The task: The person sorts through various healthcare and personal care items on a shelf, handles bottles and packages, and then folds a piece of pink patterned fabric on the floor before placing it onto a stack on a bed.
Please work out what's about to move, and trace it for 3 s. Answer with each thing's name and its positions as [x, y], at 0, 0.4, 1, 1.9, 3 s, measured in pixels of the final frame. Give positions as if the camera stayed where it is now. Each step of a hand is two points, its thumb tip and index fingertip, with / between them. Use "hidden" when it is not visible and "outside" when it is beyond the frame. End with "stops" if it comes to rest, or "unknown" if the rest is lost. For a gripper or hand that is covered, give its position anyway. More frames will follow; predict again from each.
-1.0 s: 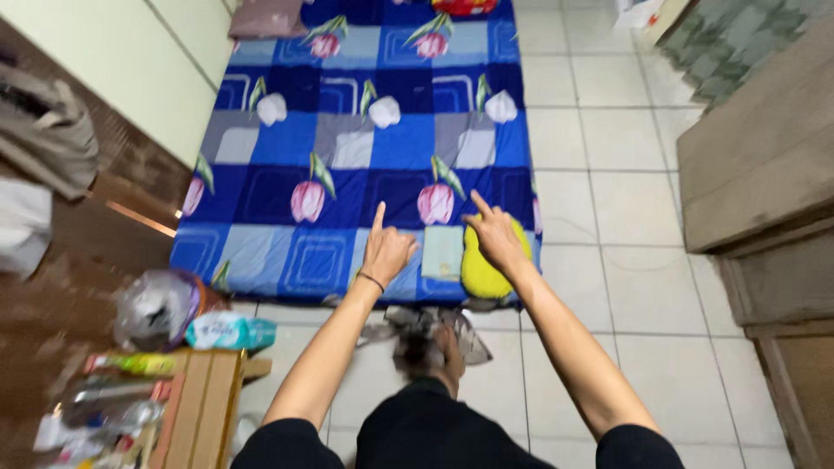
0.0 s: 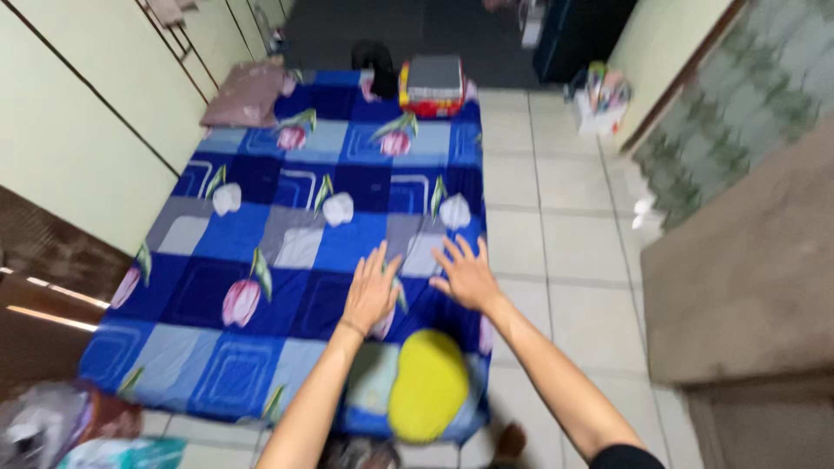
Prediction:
left hand: [400, 288]/[399, 255] [476, 261]/[473, 233] [491, 199]/[489, 176] [496, 68]/[490, 51] outside
right hand: [431, 280]/[434, 247] [513, 241]/[510, 209] [539, 170]/[536, 146] [523, 42]/[516, 28] outside

